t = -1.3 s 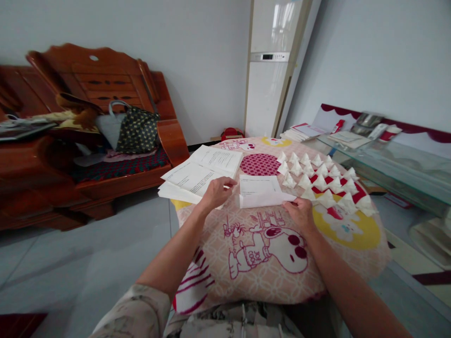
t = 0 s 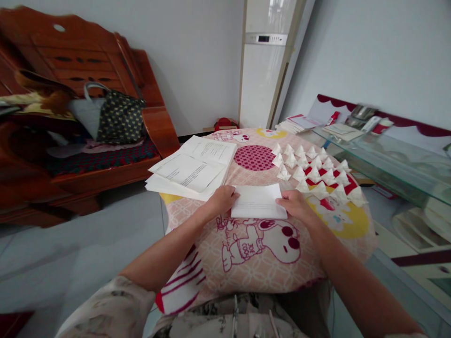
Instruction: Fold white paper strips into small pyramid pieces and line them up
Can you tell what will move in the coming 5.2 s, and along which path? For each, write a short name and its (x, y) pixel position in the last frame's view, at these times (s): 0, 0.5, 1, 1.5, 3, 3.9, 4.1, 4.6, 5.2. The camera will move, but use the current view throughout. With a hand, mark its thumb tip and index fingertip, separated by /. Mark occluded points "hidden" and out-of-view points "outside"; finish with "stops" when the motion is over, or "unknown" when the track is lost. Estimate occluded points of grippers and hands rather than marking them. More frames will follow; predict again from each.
left hand: (236, 195)/(234, 200) (236, 197)/(231, 200) (235, 196)/(231, 201) (234, 196)/(231, 201) (233, 195)/(230, 198) (233, 194)/(236, 192) (236, 192)/(242, 194) (243, 196)/(250, 198) (252, 213)/(261, 202)
right hand: (277, 201)/(278, 206) (277, 200)/(277, 189) (276, 200)/(272, 200) (276, 200)/(272, 199) (276, 199)/(273, 198) stops

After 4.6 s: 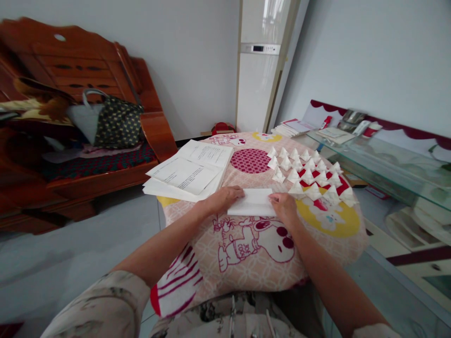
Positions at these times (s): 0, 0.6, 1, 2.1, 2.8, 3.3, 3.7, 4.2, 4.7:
left hand: (239, 199)/(246, 200) (248, 214)/(257, 204) (248, 216)/(257, 204) (248, 216)/(257, 203) (246, 224)/(249, 225) (222, 221)/(224, 227) (242, 222)/(244, 219) (245, 214)/(242, 216) (246, 213)/(242, 215)
right hand: (273, 200)/(269, 197) (273, 199)/(270, 197) (260, 205)/(256, 208) (274, 206)/(269, 205) (260, 224)/(254, 219) (261, 224)/(255, 218) (261, 222)/(255, 215) (255, 217)/(252, 220) (261, 213)/(257, 219)

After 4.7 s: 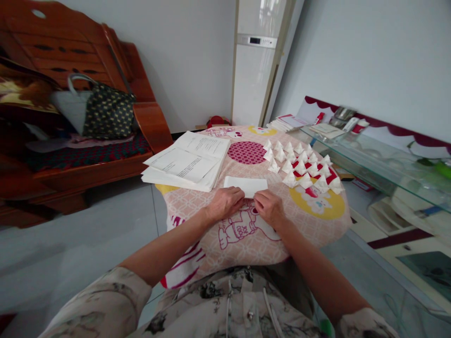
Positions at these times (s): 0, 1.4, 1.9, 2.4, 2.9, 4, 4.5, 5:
white printed paper sheet: (247, 188) (251, 187) (249, 195) (246, 200) (248, 193) stops
right hand: (257, 200)/(254, 205) (266, 198)/(260, 200) (261, 218)/(253, 215) (267, 219)/(258, 219) (263, 195)/(265, 200) (263, 197)/(259, 193) stops

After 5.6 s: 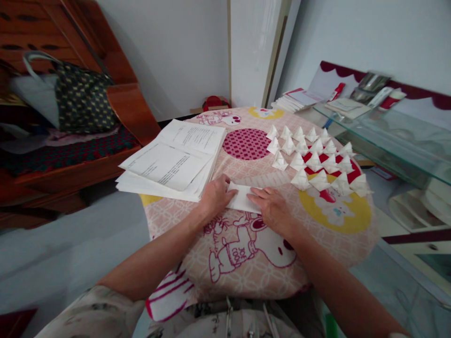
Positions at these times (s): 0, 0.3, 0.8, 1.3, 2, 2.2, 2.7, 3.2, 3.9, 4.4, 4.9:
white printed paper sheet: (245, 198) (242, 197) (242, 198) (244, 200) (245, 197) (245, 196) (245, 195) (244, 196) (255, 194) stops
left hand: (233, 190)/(230, 184) (229, 191)/(226, 175) (228, 190)/(226, 174) (234, 195)/(245, 194) (248, 227)/(258, 215) (252, 231)/(262, 215) (251, 237)/(259, 213) unknown
right hand: (259, 202)/(248, 199) (260, 202)/(247, 197) (261, 203)/(247, 196) (258, 202)/(246, 196) (264, 203)/(251, 197) (267, 202)/(252, 197) (263, 204)/(254, 196) (259, 206)/(254, 197) (262, 198)/(255, 198) (260, 198)/(255, 202) (274, 195)/(268, 196)

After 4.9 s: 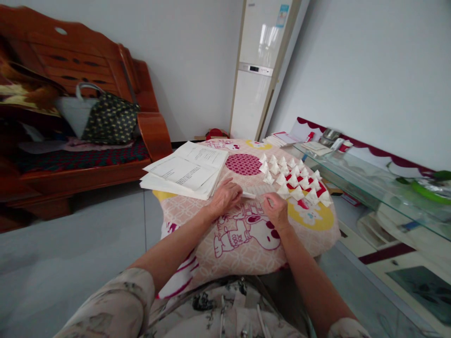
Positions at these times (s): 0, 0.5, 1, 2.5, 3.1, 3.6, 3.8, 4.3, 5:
white printed paper sheet: (249, 195) (250, 195) (255, 190) (252, 195) (248, 200) (246, 187) (251, 197) (255, 204) (243, 207)
left hand: (240, 195)/(241, 197) (241, 196)/(242, 197) (234, 186)/(237, 180) (242, 192)/(243, 181) (240, 195)/(244, 185) (236, 183)/(232, 191) (244, 190)/(241, 197) (250, 193)/(254, 195) (235, 170)/(237, 165)
right hand: (264, 198)/(260, 200) (259, 198)/(253, 200) (272, 193)/(271, 194) (266, 198)/(268, 201) (264, 200)/(264, 201) (279, 189)/(276, 192) (258, 194)/(263, 182) (253, 191)/(261, 172) (271, 201)/(263, 196)

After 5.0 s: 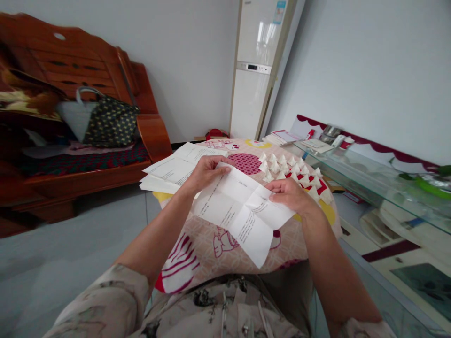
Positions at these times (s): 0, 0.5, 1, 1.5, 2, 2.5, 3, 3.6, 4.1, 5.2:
white printed paper sheet: (242, 207) (241, 217) (242, 216) (242, 215) (240, 212) (246, 208) (246, 210) (245, 211) (246, 209) (248, 208)
left hand: (232, 169)/(235, 165) (247, 186)/(249, 189) (246, 188)/(249, 189) (245, 186)/(248, 188) (242, 180)/(241, 183) (240, 200)/(244, 191) stops
right hand: (270, 200)/(262, 196) (261, 202)/(252, 200) (254, 193)/(261, 203) (253, 192)/(260, 202) (264, 200)/(266, 200) (269, 196)/(271, 198) (273, 198)/(272, 203) (273, 199)/(272, 204) (272, 198)/(273, 207) (277, 198)/(276, 201)

